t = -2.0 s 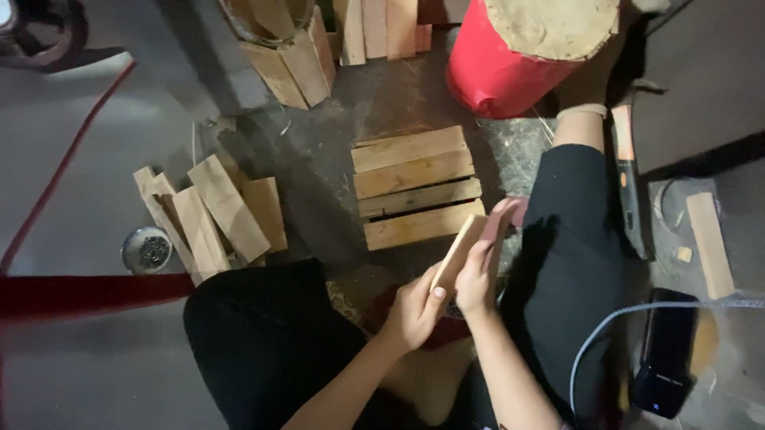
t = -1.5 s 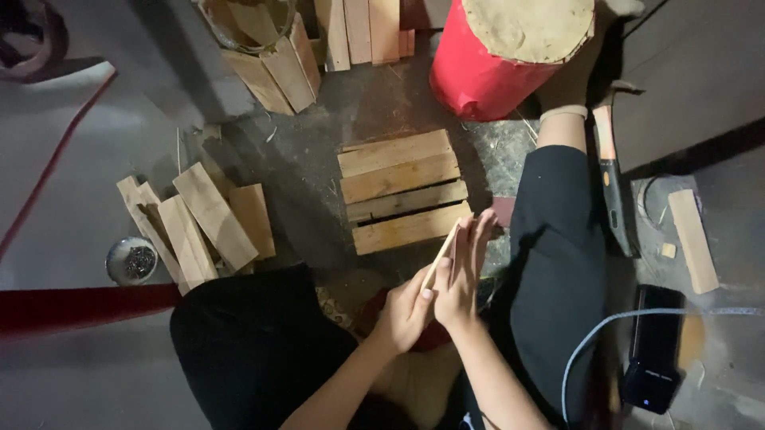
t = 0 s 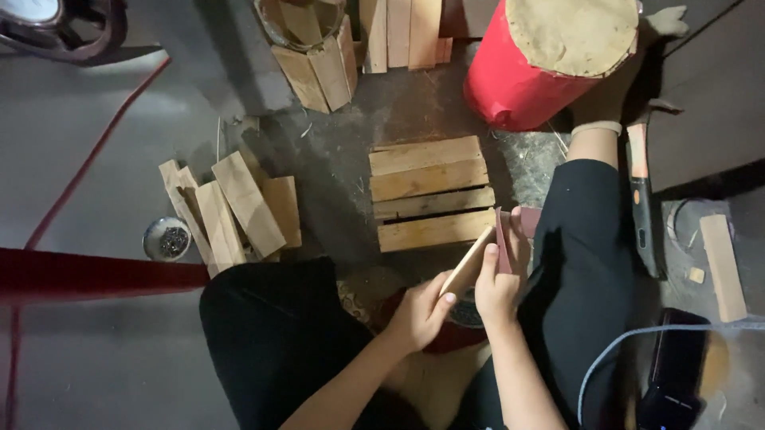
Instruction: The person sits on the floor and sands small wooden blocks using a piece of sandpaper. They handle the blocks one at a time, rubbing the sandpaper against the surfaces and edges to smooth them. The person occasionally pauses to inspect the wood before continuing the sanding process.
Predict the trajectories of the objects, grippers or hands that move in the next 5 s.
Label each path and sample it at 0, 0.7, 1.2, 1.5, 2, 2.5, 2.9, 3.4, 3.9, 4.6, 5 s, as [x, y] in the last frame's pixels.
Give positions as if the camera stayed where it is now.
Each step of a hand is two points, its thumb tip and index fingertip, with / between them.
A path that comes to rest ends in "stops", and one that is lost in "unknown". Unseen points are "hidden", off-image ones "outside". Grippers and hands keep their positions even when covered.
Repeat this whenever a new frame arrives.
flat light wooden block: [467, 262] [466, 273] [463, 271] [463, 271] [459, 268] [456, 266] [457, 258] [458, 261] [438, 247] [407, 226] [406, 227]
folded maroon sandpaper: [503, 241] [520, 239] [514, 235] [515, 236] [511, 237] [508, 246] [507, 234] [508, 234] [516, 235] [418, 285] [419, 288]
black smartphone: [677, 364] [677, 364] [677, 364] [677, 364] [677, 364] [677, 364] [677, 364] [677, 364] [677, 364] [677, 364] [695, 381]
left hand: [454, 293]/[463, 277] [461, 305]/[466, 275] [452, 301]/[458, 269] [451, 299]/[459, 265] [441, 299]/[451, 262] [438, 296]/[447, 258] [436, 289]/[449, 256] [436, 292]/[450, 261] [426, 279]/[428, 250] [421, 262]/[409, 239] [420, 261]/[408, 236]
right hand: [497, 245]/[503, 215] [510, 237]/[513, 211] [511, 245]/[512, 220] [514, 246]/[516, 222] [511, 251]/[509, 228] [508, 254]/[505, 226] [505, 248]/[507, 231] [507, 250]/[494, 253] [501, 248]/[498, 227] [475, 289]/[455, 262] [680, 297]/[722, 291]

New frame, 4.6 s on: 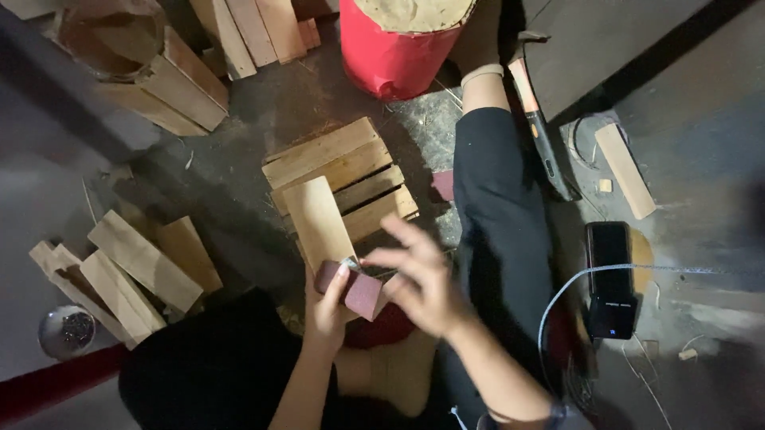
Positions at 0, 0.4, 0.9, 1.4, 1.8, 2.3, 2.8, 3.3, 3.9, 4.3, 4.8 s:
flat light wooden block: [320, 233] [318, 235] [316, 235] [317, 234] [316, 234] [322, 231] [292, 242] [362, 254] [355, 250] [343, 231] [337, 229]
folded maroon sandpaper: [350, 288] [350, 292] [349, 292] [349, 292] [350, 291] [354, 288] [358, 217] [389, 206] [366, 232] [344, 261] [344, 262]
black smartphone: [610, 277] [624, 282] [596, 277] [609, 283] [616, 304] stops
left hand: [343, 265]/[329, 243] [341, 266]/[326, 242] [340, 266]/[327, 240] [341, 265]/[330, 242] [342, 264]/[327, 240] [345, 259]/[335, 238] [310, 243]/[288, 232] [339, 259]/[383, 255] [341, 251]/[342, 234] [337, 241]/[324, 263] [347, 248]/[344, 251]
right hand: [389, 283]/[370, 258] [595, 211]/[626, 194] [590, 229]/[604, 225] [590, 234]/[612, 229] [608, 257]/[628, 253] [590, 219]/[579, 210] [354, 232]/[361, 234] [395, 222]/[389, 209] [380, 231]/[388, 230] [367, 246]/[370, 229] [350, 281]/[366, 253]

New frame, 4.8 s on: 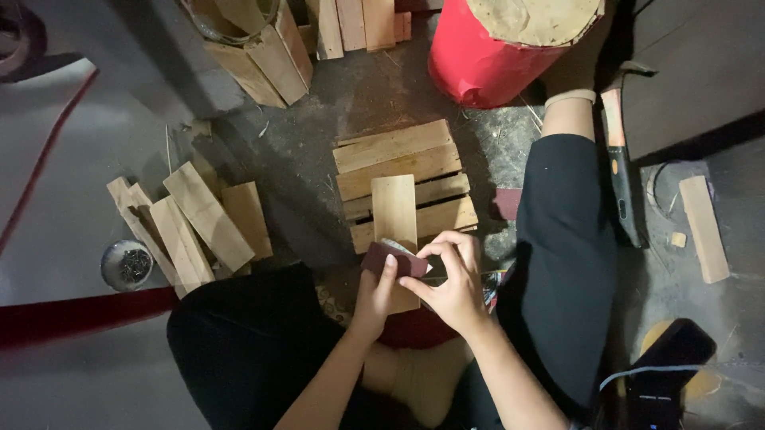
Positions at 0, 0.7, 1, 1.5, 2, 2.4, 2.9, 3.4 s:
flat light wooden block: [394, 227] [397, 225] [411, 262] [417, 287] [420, 302] [324, 319] [318, 313] [366, 340]
folded maroon sandpaper: [396, 260] [397, 266] [476, 226] [436, 227] [433, 211] [560, 286] [704, 302] [509, 203]
left hand: [403, 248]/[393, 249] [392, 265]/[392, 253] [409, 283]/[408, 250] [421, 309]/[422, 272] [420, 317]/[423, 288] [329, 347]/[310, 316] [314, 344]/[319, 303] [373, 369]/[383, 336]
right hand: [399, 281]/[420, 257] [405, 288]/[413, 270] [462, 231]/[478, 228] [424, 237]/[430, 186] [429, 213]/[425, 177] [600, 292]/[594, 227] outside [550, 176]/[541, 176]

